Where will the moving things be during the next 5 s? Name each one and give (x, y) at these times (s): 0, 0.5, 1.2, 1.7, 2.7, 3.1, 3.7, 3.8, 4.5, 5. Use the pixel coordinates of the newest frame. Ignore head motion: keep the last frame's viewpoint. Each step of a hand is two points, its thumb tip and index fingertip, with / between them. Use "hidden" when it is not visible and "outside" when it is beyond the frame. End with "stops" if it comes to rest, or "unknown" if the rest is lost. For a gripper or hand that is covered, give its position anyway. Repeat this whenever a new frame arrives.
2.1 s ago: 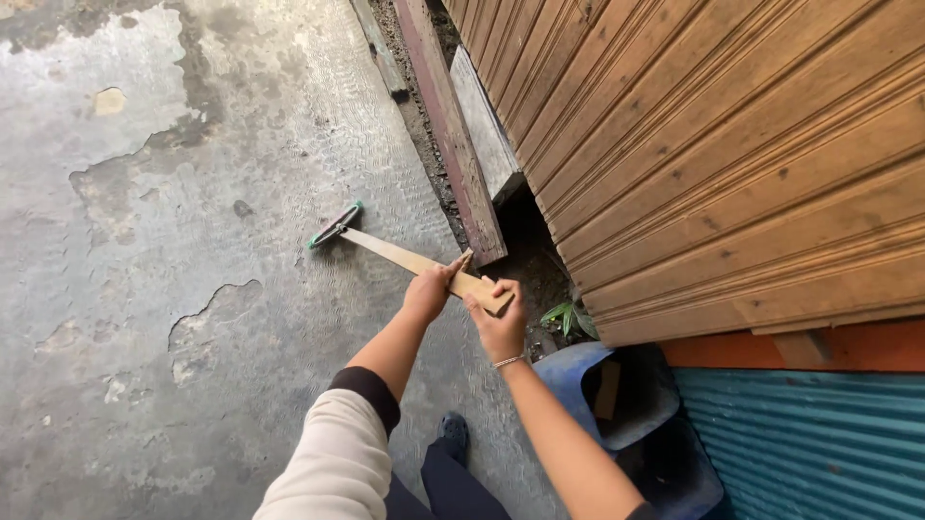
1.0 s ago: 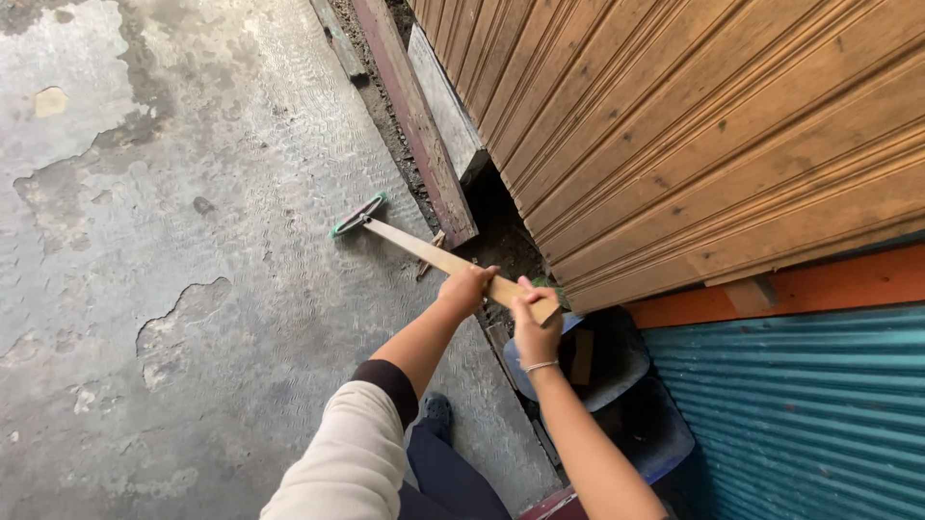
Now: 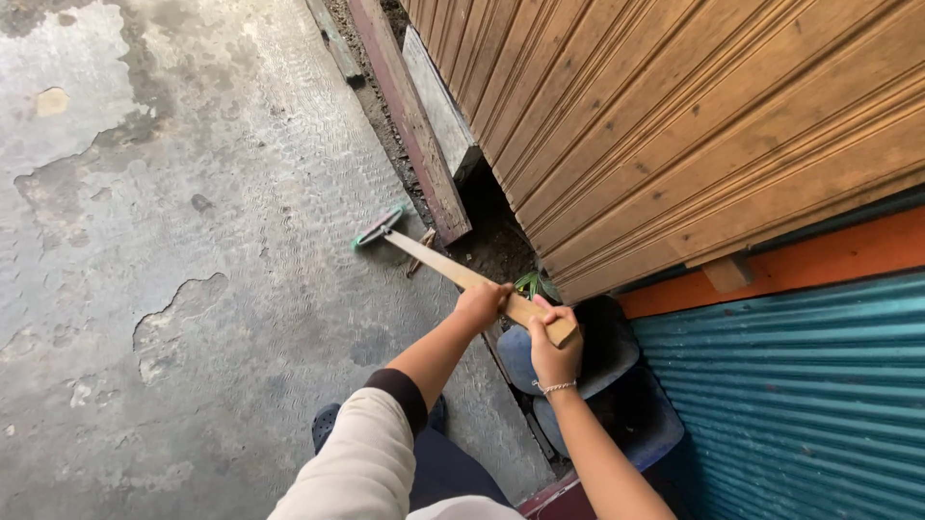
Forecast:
green scrub broom with wooden handle: (455, 272) (503, 280) (347, 301) (457, 289) (357, 303) (307, 274) (408, 273) (442, 275) (443, 262) (520, 289)
left hand: (503, 301)/(513, 289) (554, 312)/(569, 288) (405, 317)/(415, 285) (512, 319)/(528, 280) (434, 314)/(435, 273) (384, 279)/(387, 243) (463, 294)/(476, 269) (491, 296)/(504, 268) (483, 292)/(499, 267) (565, 313)/(580, 289)
right hand: (536, 320)/(550, 321) (607, 312)/(622, 308) (438, 304)/(444, 306) (546, 318)/(554, 322) (429, 288)/(433, 289) (390, 255)/(392, 254) (493, 295)/(505, 294) (526, 295)/(539, 294) (521, 309)/(537, 308) (618, 324)/(632, 324)

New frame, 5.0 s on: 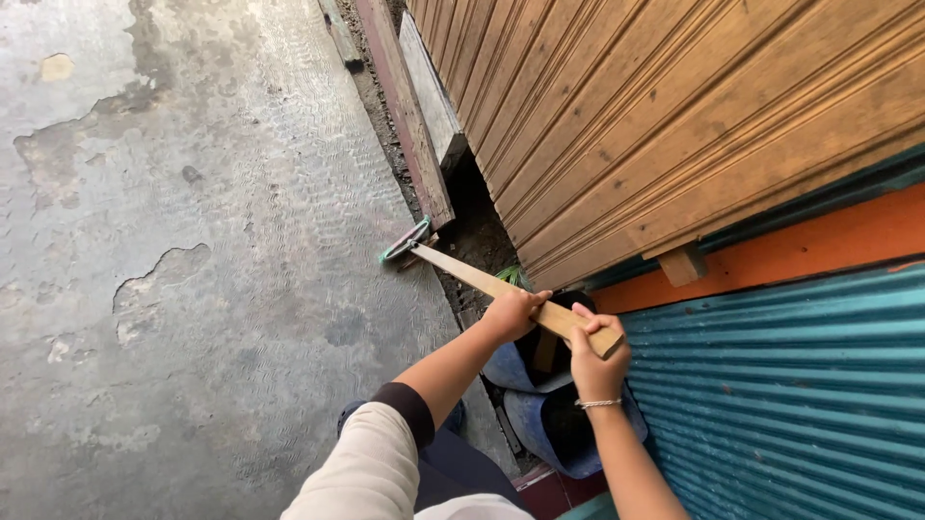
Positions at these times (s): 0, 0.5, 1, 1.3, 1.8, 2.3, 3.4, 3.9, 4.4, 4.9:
green scrub broom with wooden handle: (486, 283) (439, 281) (491, 283) (439, 290) (475, 298) (471, 281) (461, 271) (489, 294) (443, 269) (508, 284)
left hand: (532, 313)/(549, 291) (487, 318)/(500, 290) (540, 315)/(560, 281) (496, 317)/(506, 290) (531, 324)/(549, 295) (519, 308)/(538, 287) (509, 292)/(525, 273) (538, 323)/(551, 298) (484, 293)/(500, 269) (559, 307)/(571, 275)
right hand: (575, 327)/(588, 327) (522, 323)/(535, 322) (590, 308)/(602, 307) (530, 314)/(544, 311) (582, 321)/(597, 316) (566, 319)/(581, 318) (561, 302)/(574, 300) (582, 327)/(596, 326) (531, 299)/(544, 298) (605, 302)/(616, 298)

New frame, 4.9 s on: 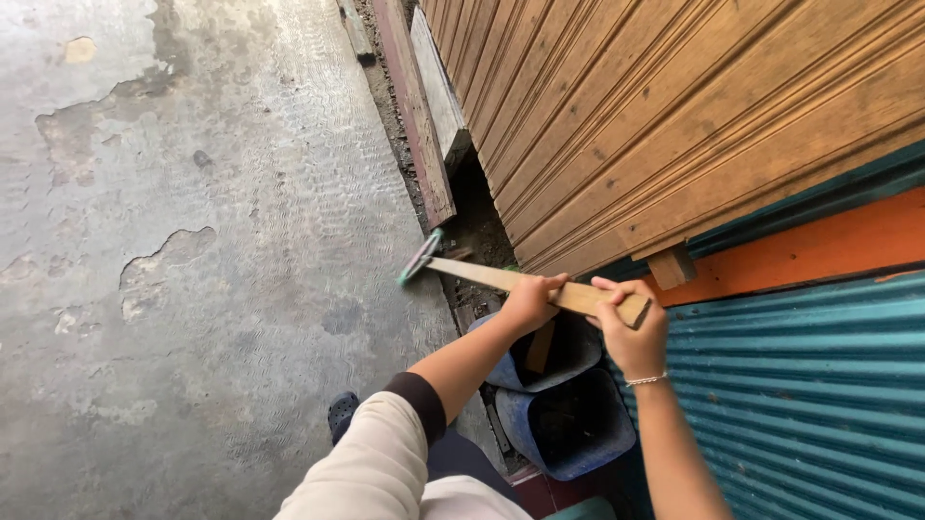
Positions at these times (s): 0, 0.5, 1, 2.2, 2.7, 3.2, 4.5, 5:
green scrub broom with wooden handle: (503, 279) (421, 263) (443, 270) (396, 299) (395, 314) (303, 395) (392, 397) (529, 318)
left hand: (554, 304)/(568, 273) (481, 283)/(488, 248) (505, 275)/(507, 235) (462, 293)/(456, 256) (472, 309)/(465, 262) (377, 376)/(369, 334) (456, 369)/(446, 342) (588, 300)/(573, 265)
right hand: (598, 299)/(610, 296) (524, 269)/(532, 266) (531, 245)/(537, 242) (482, 270)/(483, 259) (481, 298)/(486, 287) (385, 362)/(388, 351) (483, 362)/(484, 352) (636, 297)/(637, 288)

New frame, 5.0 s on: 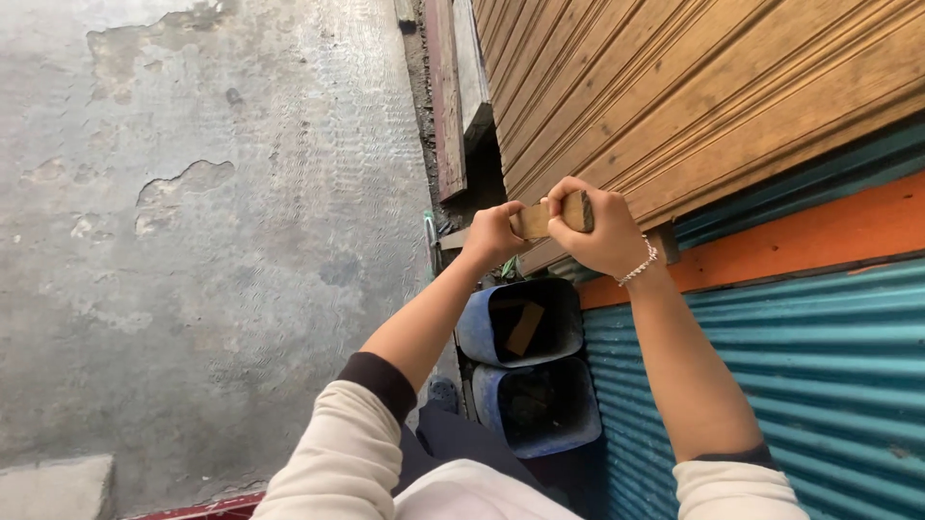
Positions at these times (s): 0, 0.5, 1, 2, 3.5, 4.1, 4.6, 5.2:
green scrub broom with wooden handle: (465, 237) (446, 234) (494, 222) (490, 220) (512, 228) (479, 258) (512, 236) (480, 254)
left hand: (530, 245)/(524, 212) (498, 248)/(496, 217) (547, 244)/(544, 210) (547, 242)/(551, 208) (550, 256)/(547, 235) (535, 278)/(537, 244) (551, 263)/(552, 237) (525, 276)/(527, 253)
right hand: (554, 218)/(557, 211) (540, 226)/(546, 222) (586, 220)/(590, 215) (592, 222)/(595, 221) (575, 271)/(581, 269) (578, 263)/(585, 263) (577, 269)/(581, 264) (555, 279)/(561, 276)

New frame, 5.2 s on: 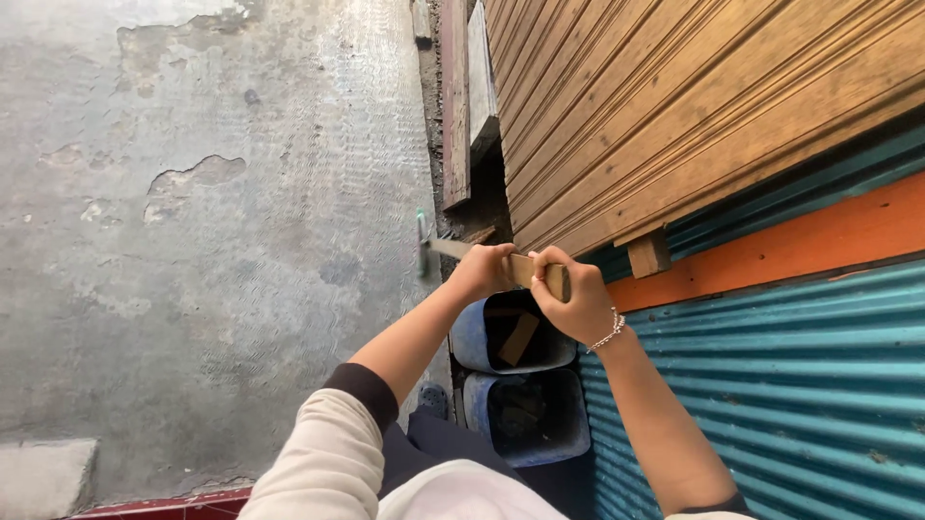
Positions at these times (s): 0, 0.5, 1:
right hand: (536, 277)/(541, 273) (569, 258)/(576, 257) (517, 283)/(521, 276)

